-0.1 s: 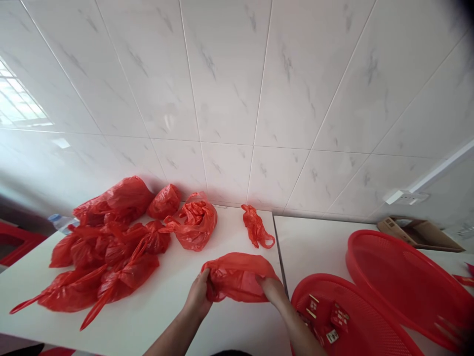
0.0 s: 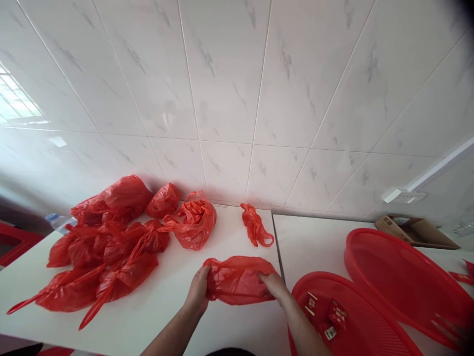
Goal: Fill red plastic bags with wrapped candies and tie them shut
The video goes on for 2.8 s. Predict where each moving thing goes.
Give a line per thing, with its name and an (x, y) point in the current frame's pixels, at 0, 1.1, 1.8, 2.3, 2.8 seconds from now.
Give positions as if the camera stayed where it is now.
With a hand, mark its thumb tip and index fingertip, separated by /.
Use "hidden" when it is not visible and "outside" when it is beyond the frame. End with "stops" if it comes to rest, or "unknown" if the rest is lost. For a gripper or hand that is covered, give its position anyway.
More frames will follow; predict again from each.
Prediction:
red plastic bag: (239, 280) (245, 282) (250, 288) (248, 291) (249, 293)
handful of wrapped candies: (324, 317) (324, 317) (324, 317) (306, 302) (300, 302)
left hand: (215, 264)/(213, 271) (226, 262)/(227, 263) (227, 265)/(227, 267) stops
right hand: (259, 269)/(257, 281) (246, 282)/(247, 277) (323, 293)/(327, 291) (294, 317)/(297, 296) (302, 303)/(305, 308)

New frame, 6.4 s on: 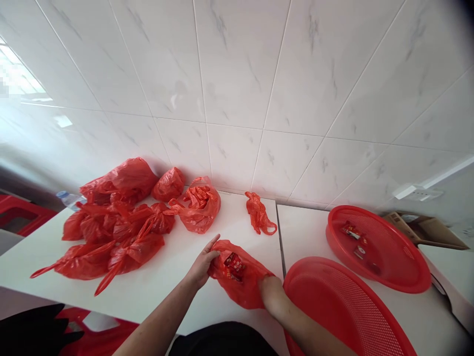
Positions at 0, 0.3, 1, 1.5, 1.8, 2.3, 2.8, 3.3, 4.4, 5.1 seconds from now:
red plastic bag: (241, 275) (245, 269) (252, 260) (246, 284) (242, 282) (242, 284) (246, 282) (246, 278) (124, 227) (124, 227)
red plastic bag: (259, 214) (259, 214) (259, 214) (259, 214) (259, 214) (259, 214) (259, 214) (259, 214) (259, 214) (260, 273)
handful of wrapped candies: (233, 265) (232, 264) (257, 256) hidden hidden hidden hidden hidden hidden hidden
left hand: (222, 253)/(220, 237) (231, 256)/(228, 232) (235, 246)/(240, 239) (246, 268)/(255, 258) (239, 258)/(241, 259) (240, 261)/(238, 262) (224, 287)/(224, 288) (238, 295)/(241, 261) (191, 254)/(195, 240) (233, 268)/(237, 262)

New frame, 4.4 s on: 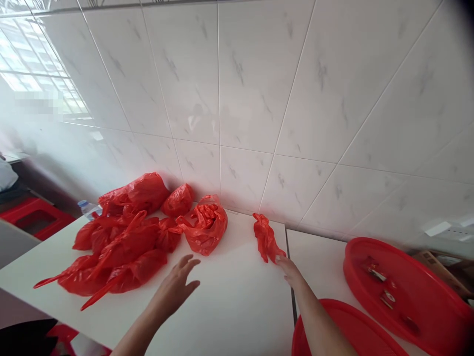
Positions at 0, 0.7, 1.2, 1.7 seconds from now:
red plastic bag: (267, 239) (267, 314) (284, 300) (286, 302)
red plastic bag: hidden (231, 334) (237, 348) (228, 265)
left hand: (193, 280)/(199, 263) (237, 302)/(242, 295) (230, 311)/(235, 292) (222, 278)/(227, 263)
right hand: (274, 256)/(273, 254) (289, 303)/(278, 305) (304, 287)/(297, 275) (309, 292)/(302, 279)

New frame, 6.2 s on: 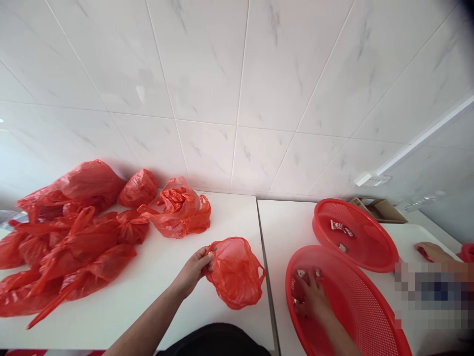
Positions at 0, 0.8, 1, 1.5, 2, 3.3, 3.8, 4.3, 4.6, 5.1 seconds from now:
handful of wrapped candies: (302, 291) (291, 277) (288, 273) (223, 271) (217, 274) stops
red wrapped candy: hidden hidden (281, 289) (269, 278) (261, 275) hidden hidden hidden hidden hidden
red and white wrapped candy: (301, 273) (301, 273) (301, 273) (301, 273) (301, 273) (309, 282) (316, 261) (214, 273) (214, 273) hidden
dark red wrapped candy: (318, 273) (318, 273) (318, 273) (318, 273) (318, 273) (318, 273) (317, 275) (316, 276) (266, 259) hidden
left hand: (214, 253)/(217, 252) (214, 256)/(218, 252) (216, 258)/(219, 251) (219, 261)/(221, 254) (213, 258)/(217, 251) stops

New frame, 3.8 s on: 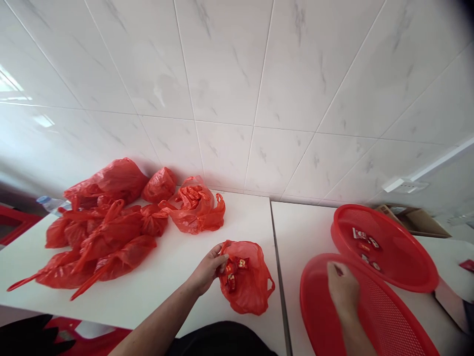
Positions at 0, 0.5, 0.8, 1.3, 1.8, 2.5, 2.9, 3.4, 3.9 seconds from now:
red plastic bag: (246, 277) (245, 278) (246, 276) (245, 273) (251, 253) (242, 261) (245, 274) (245, 274) (241, 270)
handful of wrapped candies: (233, 272) (233, 272) (233, 272) (231, 271) (231, 248) (239, 260) hidden hidden hidden
red and white wrapped candy: (338, 269) (229, 270) (229, 270) hidden hidden hidden hidden hidden hidden
dark red wrapped candy: (336, 284) (335, 286) (281, 262) hidden hidden hidden hidden hidden hidden
left hand: (230, 256)/(233, 246) (227, 258)/(230, 246) (227, 257)/(230, 247) (230, 256)/(232, 249) (226, 237)/(229, 239) (220, 242)/(229, 240) (237, 256)/(244, 248) (235, 255)/(236, 259) (233, 248)/(233, 253)
right hand: (329, 266)/(327, 265) (331, 279)/(329, 276) (284, 272)/(280, 270) (264, 281)/(264, 273) (289, 254)/(287, 260) (274, 235)/(268, 243) (239, 251)/(244, 265) (249, 254)/(239, 265) (248, 246)/(241, 243)

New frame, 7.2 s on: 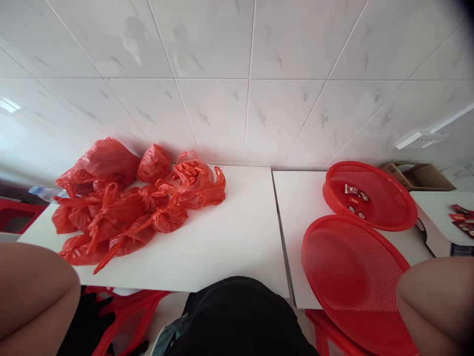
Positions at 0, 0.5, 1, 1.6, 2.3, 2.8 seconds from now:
red plastic bag: (210, 193) (210, 193) (215, 191) (226, 218) (244, 220) (246, 220)

